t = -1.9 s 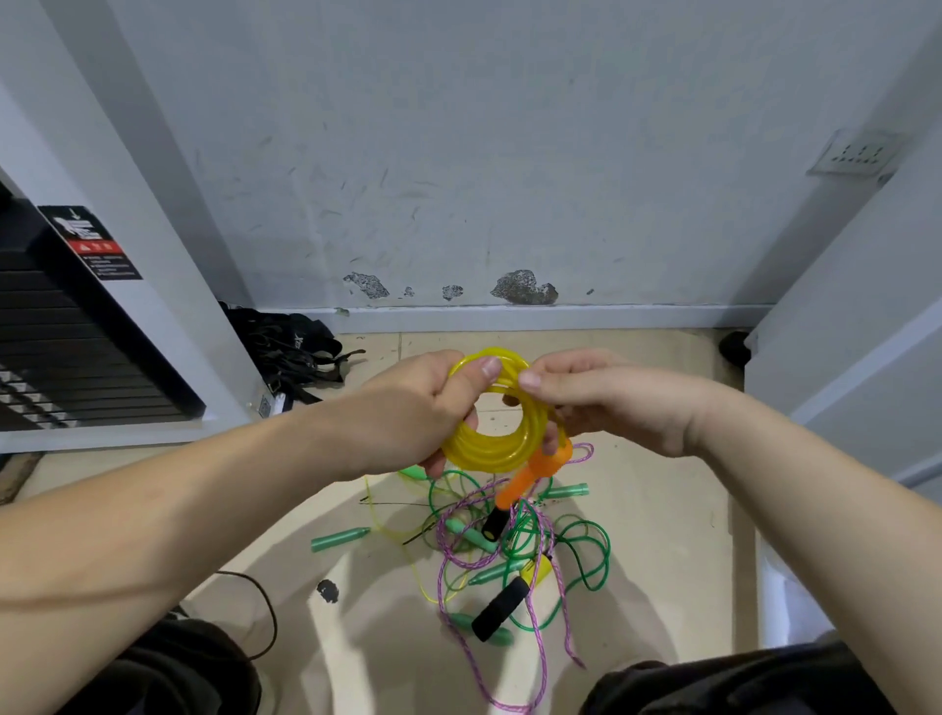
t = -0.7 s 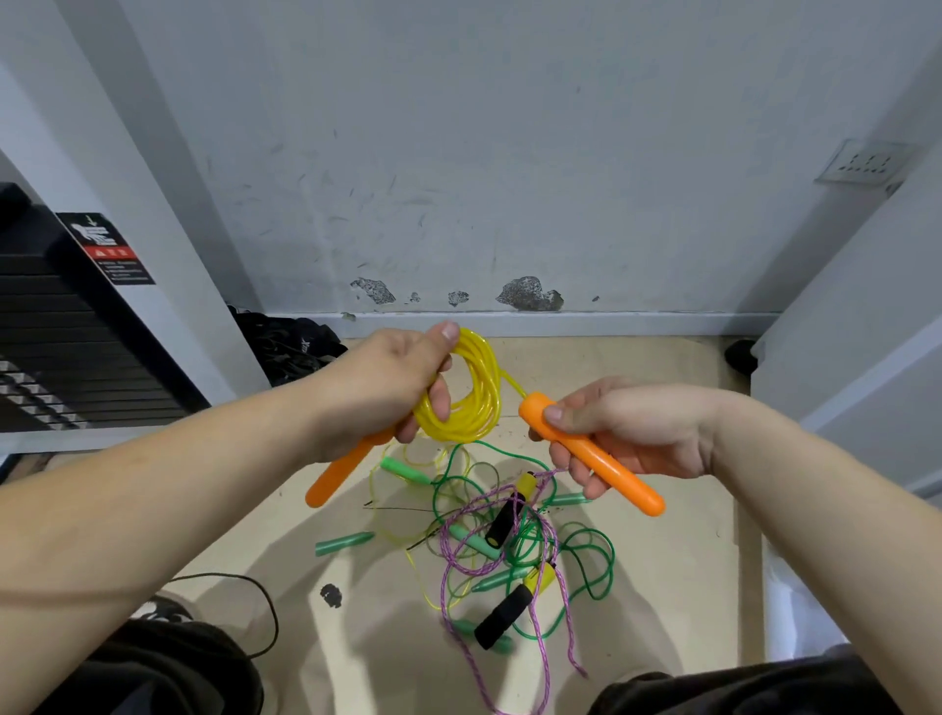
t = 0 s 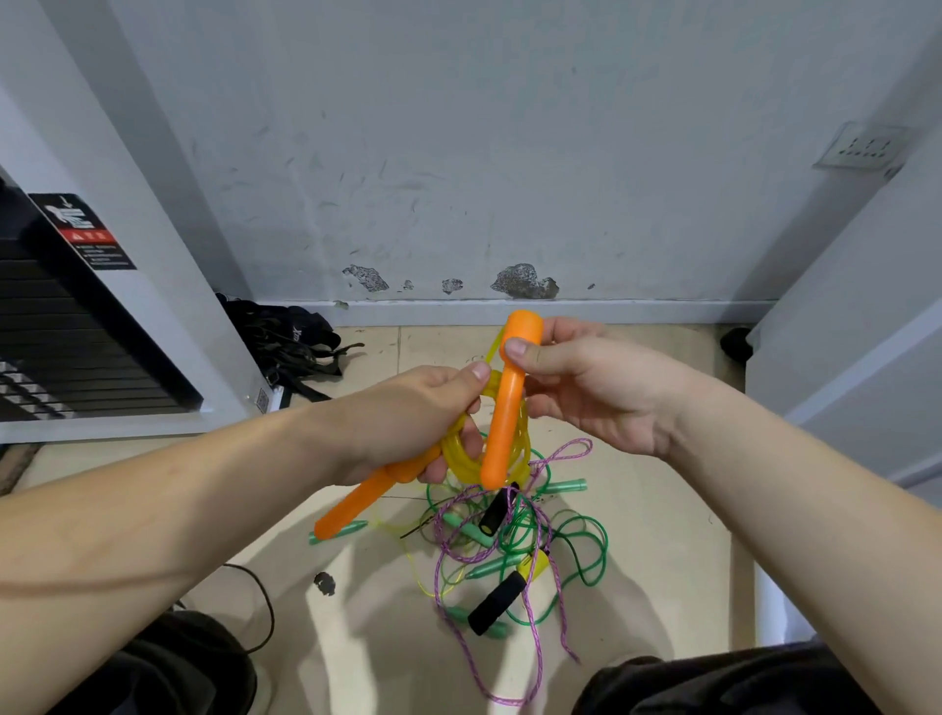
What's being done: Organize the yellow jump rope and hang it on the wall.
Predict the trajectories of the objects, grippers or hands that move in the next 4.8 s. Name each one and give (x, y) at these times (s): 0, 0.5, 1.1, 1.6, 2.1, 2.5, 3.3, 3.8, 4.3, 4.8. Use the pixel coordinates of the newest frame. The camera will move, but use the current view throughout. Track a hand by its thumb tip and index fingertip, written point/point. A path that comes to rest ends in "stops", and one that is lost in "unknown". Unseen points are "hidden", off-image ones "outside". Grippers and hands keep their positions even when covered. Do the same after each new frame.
yellow jump rope with orange handles: (483, 431) (505, 427) (496, 405) (489, 403) (492, 399) (498, 395) (501, 385) (463, 355) (455, 336) (473, 342)
left hand: (492, 362)/(480, 414) (519, 379)/(515, 433) (508, 424)/(499, 406) (495, 412)/(495, 385) (473, 390)/(470, 392) (476, 389)/(487, 388) (485, 398)/(477, 378) (440, 352)/(440, 347) (431, 329)/(421, 333) (439, 317)/(451, 310)
right hand: (498, 353)/(503, 343) (508, 307)/(500, 339) (495, 407)/(481, 382) (483, 391)/(491, 369) (483, 425)/(478, 384) (459, 392)/(471, 379) (496, 392)/(500, 367) (512, 386)/(482, 373) (491, 341)/(527, 356) (451, 344)/(528, 392)

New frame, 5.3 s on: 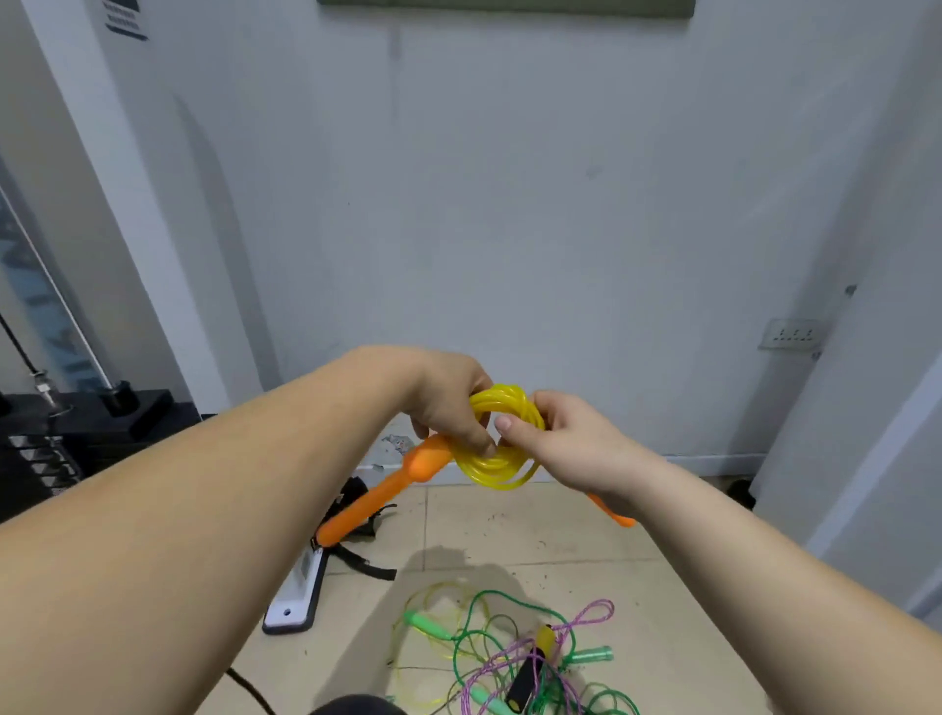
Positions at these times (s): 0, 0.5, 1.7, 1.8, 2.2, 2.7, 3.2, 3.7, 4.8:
yellow jump rope with orange handles: (497, 436) (499, 275) outside outside outside outside outside outside hidden
left hand: (494, 451)/(481, 432) (490, 275)/(479, 266) outside outside outside outside outside outside (459, 270)/(467, 273)
right hand: (497, 416)/(509, 436) (496, 247)/(499, 265) outside outside outside outside outside outside (485, 220)/(519, 234)

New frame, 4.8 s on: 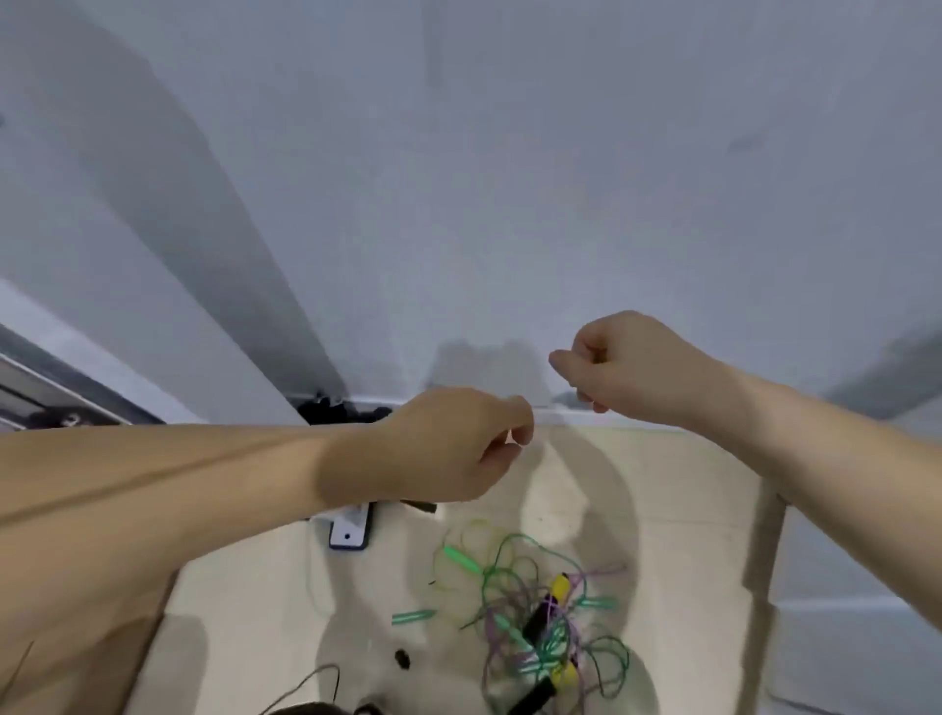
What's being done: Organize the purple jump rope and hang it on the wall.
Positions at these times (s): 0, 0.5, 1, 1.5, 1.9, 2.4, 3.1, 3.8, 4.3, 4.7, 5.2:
purple jump rope with black and yellow handles: (542, 641) (542, 641) (542, 641) (542, 641) (542, 641) (553, 639) (577, 651) (569, 710) (581, 706) (550, 676) (575, 702)
left hand: (515, 434)/(525, 429) (474, 614)/(481, 611) (420, 704)/(427, 704) (509, 690)/(515, 685) (528, 608)/(521, 613) (566, 608)/(555, 597) (567, 678)/(566, 659) (524, 612)/(521, 632) (566, 696)/(545, 698) (548, 656)/(534, 667) (549, 668)/(536, 699)
right hand: (559, 351)/(605, 378) (511, 572)/(534, 585) (498, 656)/(519, 668) (520, 632)/(536, 646) (563, 586)/(571, 601) (586, 599)/(585, 611) (575, 561)/(563, 562) (568, 624)/(561, 667) (611, 620)/(594, 655) (564, 638)/(552, 662) (591, 617)/(575, 662)

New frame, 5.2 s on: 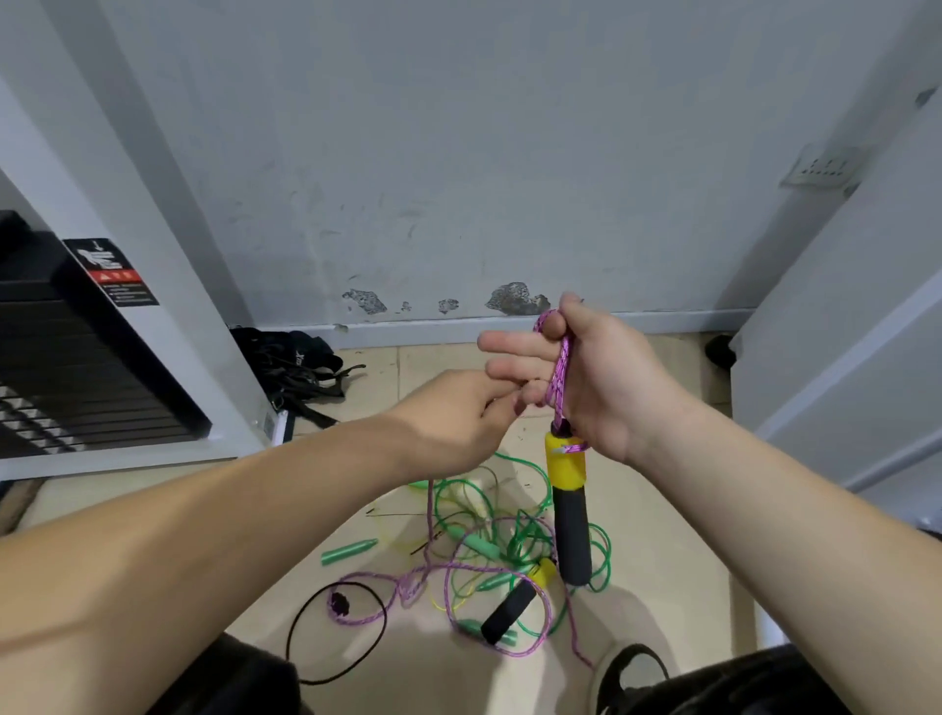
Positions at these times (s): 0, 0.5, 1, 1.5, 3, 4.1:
purple jump rope with black and yellow handles: (561, 398) (534, 366) (575, 394) (522, 369) (538, 353) (542, 356)
left hand: (522, 393)/(510, 432) (497, 308)/(486, 327) (545, 435)/(511, 452) (483, 338)/(479, 372) (489, 308)/(488, 322) (493, 383)/(489, 419)
right hand: (563, 297)/(552, 334) (515, 323)/(506, 375) (570, 308)/(556, 334) (502, 312)/(506, 357) (520, 295)/(507, 365) (541, 287)/(534, 326)

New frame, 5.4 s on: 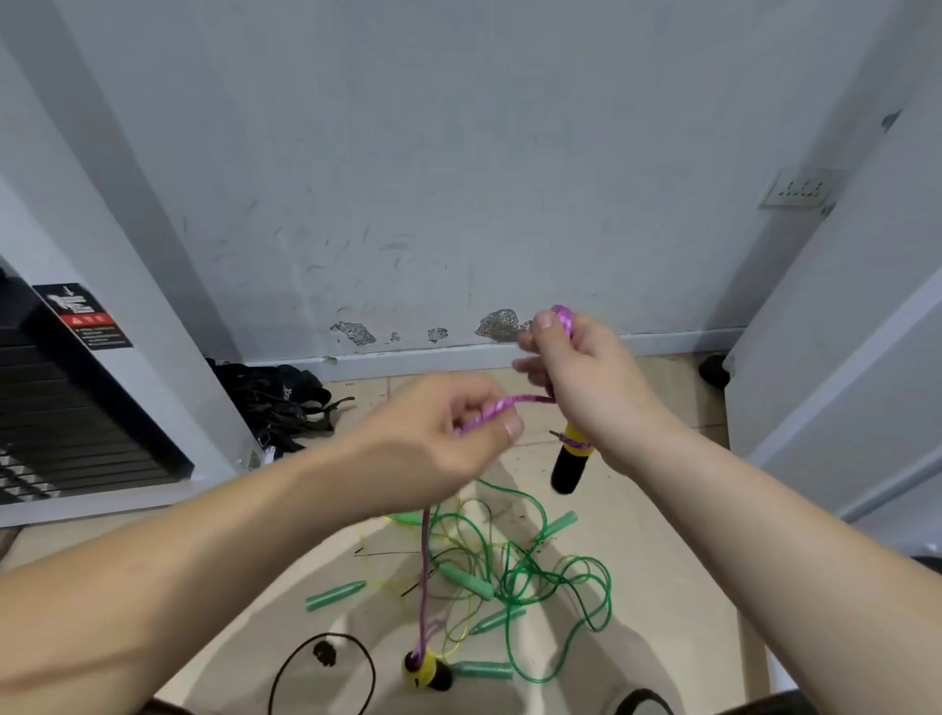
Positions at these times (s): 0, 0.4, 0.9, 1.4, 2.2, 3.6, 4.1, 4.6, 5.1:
purple jump rope with black and yellow handles: (556, 376) (491, 416) (549, 381) (499, 425) (519, 386) (503, 387) (492, 402) (507, 409) (529, 417)
left hand: (520, 421)/(504, 445) (454, 350)/(450, 397) (520, 448)/(479, 468) (475, 364)/(447, 378) (516, 373)/(531, 403) (496, 390)/(513, 388) (470, 381)/(457, 396) (497, 401)/(498, 421) (410, 476)/(438, 451)
right hand: (536, 311)/(524, 344) (468, 340)/(480, 389) (558, 299)/(541, 330) (470, 322)/(486, 410) (521, 302)/(556, 359) (520, 319)/(542, 374) (487, 326)/(497, 412) (493, 329)/(495, 404) (521, 351)/(536, 416)

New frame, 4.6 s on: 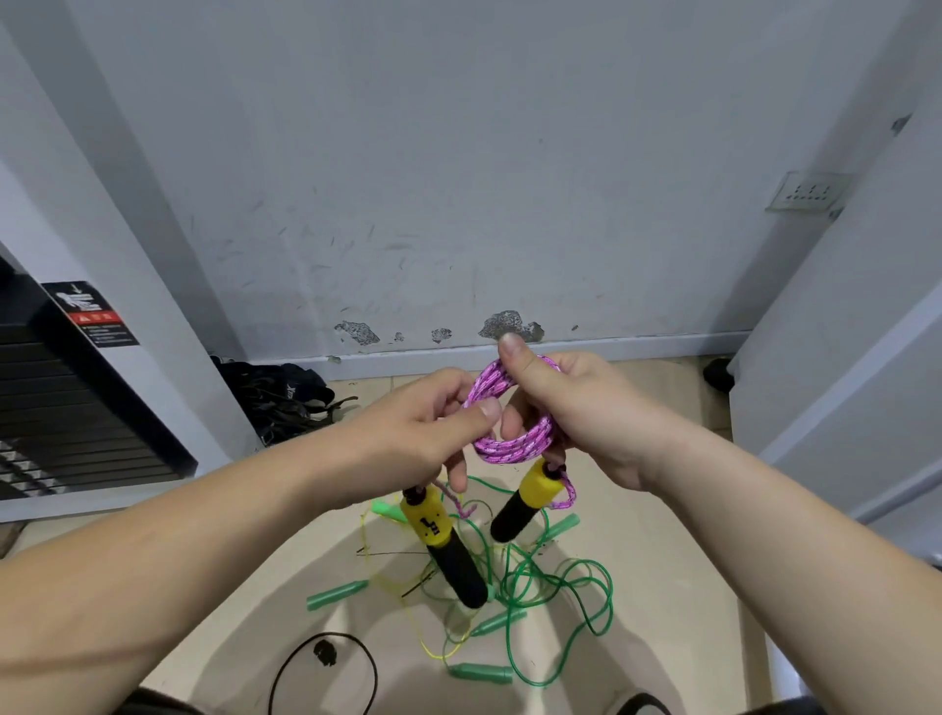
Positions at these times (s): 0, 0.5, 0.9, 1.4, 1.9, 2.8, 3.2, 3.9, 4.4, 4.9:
purple jump rope with black and yellow handles: (511, 413) (533, 420) (519, 440) (516, 439) (516, 416) (522, 378) (505, 411) (494, 416) (486, 405) (483, 424)
left hand: (500, 404)/(502, 424) (413, 478)/(441, 453) (406, 311)/(424, 317) (452, 325)/(441, 302) (467, 366)/(481, 348) (460, 487)/(451, 459) (481, 438)/(484, 427) (519, 399)/(530, 410) (462, 427)/(501, 407) (497, 379)/(490, 418)
right hand: (498, 333)/(499, 407) (525, 355)/(540, 419) (508, 377)/(514, 424) (504, 373)/(499, 412) (504, 345)/(488, 396) (532, 305)/(498, 351) (489, 330)/(499, 399) (489, 340)/(502, 416) (481, 375)/(492, 419) (486, 385)/(504, 430)

